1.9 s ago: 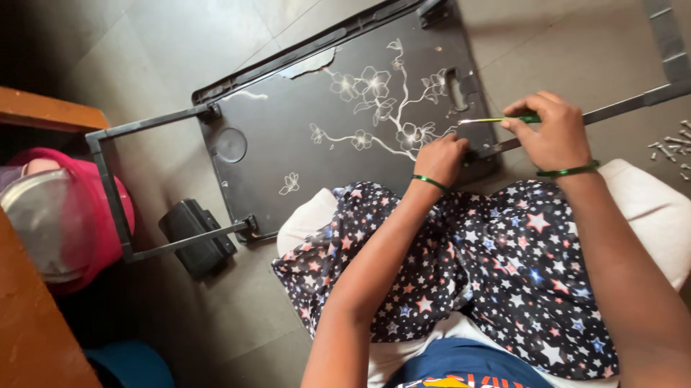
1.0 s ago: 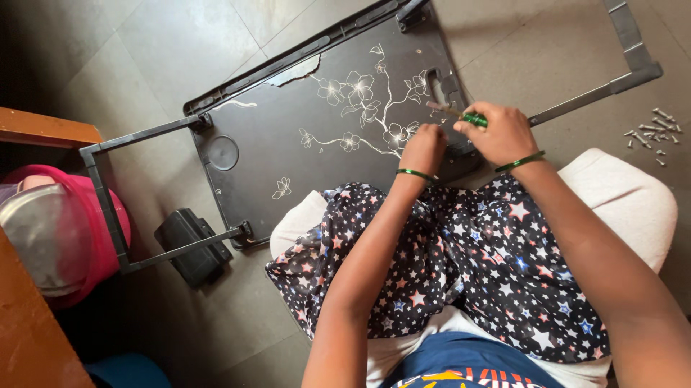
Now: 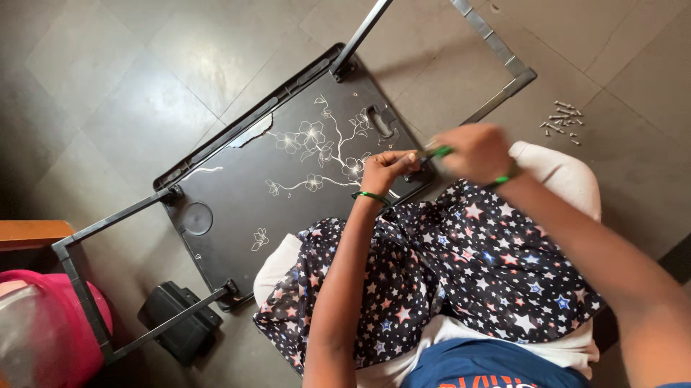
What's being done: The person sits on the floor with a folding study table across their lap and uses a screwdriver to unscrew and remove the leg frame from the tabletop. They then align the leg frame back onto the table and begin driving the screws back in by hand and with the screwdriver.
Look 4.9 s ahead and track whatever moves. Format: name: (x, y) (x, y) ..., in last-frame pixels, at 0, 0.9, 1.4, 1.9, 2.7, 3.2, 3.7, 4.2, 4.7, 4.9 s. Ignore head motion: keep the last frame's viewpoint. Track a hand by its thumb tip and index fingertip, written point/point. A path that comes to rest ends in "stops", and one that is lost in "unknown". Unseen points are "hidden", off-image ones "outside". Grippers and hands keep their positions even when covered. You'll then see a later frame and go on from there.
green-handled screwdriver: (436, 153) (606, 117) (474, 167) (427, 192) (418, 176) (413, 166) (401, 169) stops
left hand: (410, 155)/(413, 154) (468, 209)/(478, 200) unknown
right hand: (445, 148)/(436, 142) (588, 121)/(602, 120) (465, 180)/(462, 170) (424, 201)/(430, 194) (440, 180)/(434, 170) (417, 162)/(413, 159) (413, 166)/(408, 165) (407, 165)/(406, 160) (402, 168)/(406, 163) (401, 169)/(407, 167)

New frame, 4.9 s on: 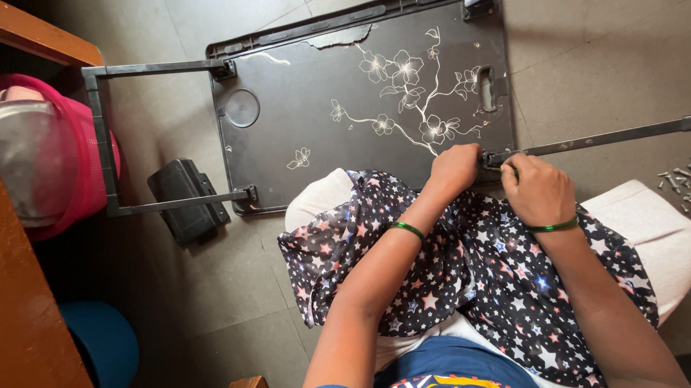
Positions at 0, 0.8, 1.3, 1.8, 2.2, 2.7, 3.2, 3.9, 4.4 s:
green-handled screwdriver: (500, 168) (494, 171) hidden hidden hidden (488, 184) hidden hidden hidden
left hand: (470, 160)/(477, 156) (472, 161)/(477, 158) (497, 181)/(498, 171) (502, 183)/(505, 173) (481, 170)/(489, 163) (472, 174)/(483, 167) (471, 156)/(476, 149) (485, 184)/(485, 179) (502, 195)/(500, 181)
right hand: (505, 167)/(510, 167) (501, 172)/(498, 168) (508, 174)/(507, 150) (507, 178)/(508, 179) (489, 185)/(493, 182) (500, 193)/(507, 187) (489, 179)/(495, 175) (491, 182)/(496, 153) (502, 180)/(513, 182)

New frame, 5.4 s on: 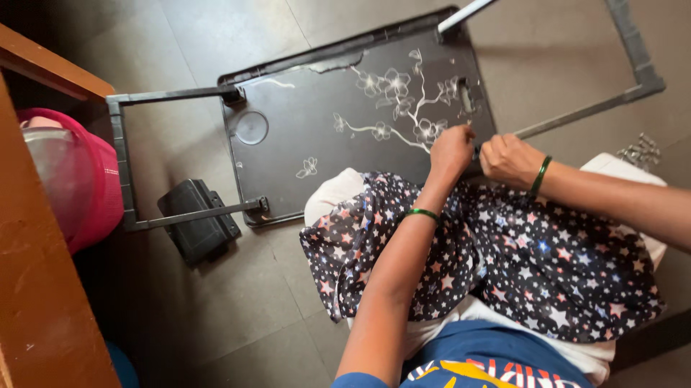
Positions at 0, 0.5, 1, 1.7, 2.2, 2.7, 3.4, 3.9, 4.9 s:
left hand: (468, 136)/(474, 132) (469, 134)/(472, 133) (474, 130)/(475, 133) (472, 134)/(473, 136) (475, 132)/(476, 137) (472, 136)/(472, 138) (477, 136)/(475, 138) (466, 148)/(472, 148) (466, 153)/(475, 151)
right hand: (494, 161)/(501, 158) (488, 180)/(492, 180) (506, 160)/(510, 160) (496, 164)/(504, 169) (499, 162)/(504, 159) (495, 165)/(499, 156) (496, 163)/(501, 163) (495, 164)/(498, 160) (499, 177)/(495, 169)

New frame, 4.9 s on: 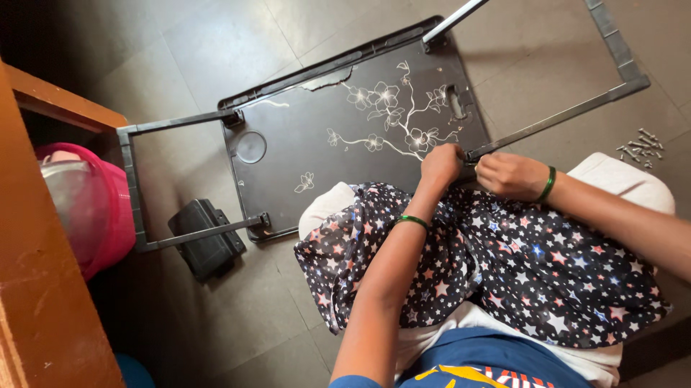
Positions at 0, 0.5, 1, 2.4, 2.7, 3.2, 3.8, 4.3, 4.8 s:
green-handled screwdriver: (473, 165) (495, 167) (494, 168) (493, 171) (494, 171) (493, 171) (497, 165) (487, 164) (482, 163)
right hand: (486, 179)/(482, 171) (506, 167)/(505, 167) (502, 168)/(499, 168) (498, 169)/(496, 169) (498, 168)/(496, 167) (500, 169)/(497, 169) (503, 168)/(503, 164) (491, 166)/(492, 163) (488, 165)/(489, 160)

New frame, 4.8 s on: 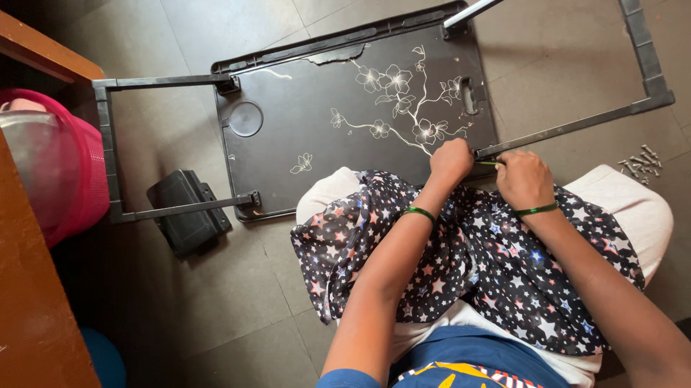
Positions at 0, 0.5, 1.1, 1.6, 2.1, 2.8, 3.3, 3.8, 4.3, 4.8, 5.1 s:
green-handled screwdriver: (492, 163) (491, 163) (485, 162) (484, 162) (484, 162) hidden hidden hidden hidden (506, 175) (504, 175)
right hand: (499, 165)/(500, 160) (498, 165)/(499, 157) (493, 160)/(497, 159) (494, 162)/(488, 155) (490, 163)/(494, 156) (490, 169)/(490, 168) (495, 167)/(497, 166) (493, 180)/(492, 172) (495, 171)/(497, 172) (506, 180)/(518, 177) (504, 178)/(516, 176)

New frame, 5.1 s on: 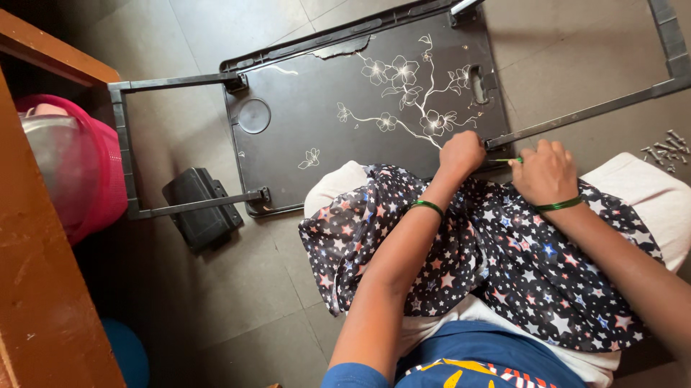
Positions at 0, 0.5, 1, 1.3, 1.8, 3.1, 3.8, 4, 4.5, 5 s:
green-handled screwdriver: (513, 161) (506, 156) (497, 154) (498, 154) (500, 155) hidden (542, 124) (541, 120) (532, 128) (534, 124)
small metal screw: hidden hidden hidden hidden hidden hidden hidden hidden (498, 135) (521, 138)
left hand: (480, 144)/(480, 145) (477, 146)/(485, 146) (479, 145)/(483, 145) (478, 144)/(482, 144) (478, 144)/(485, 145) (480, 149)/(485, 145) (491, 148)/(488, 150) (491, 146)/(486, 150) (497, 135)/(497, 137) (513, 140)/(518, 143)
right hand: (513, 163)/(525, 161) (511, 157)/(524, 161) (514, 158)/(515, 156) (504, 162)/(507, 163) (509, 164)/(510, 157) (497, 171)/(500, 169) (539, 126)/(546, 121) (539, 122)/(545, 116) (520, 132)/(522, 120) (533, 130)/(532, 131)

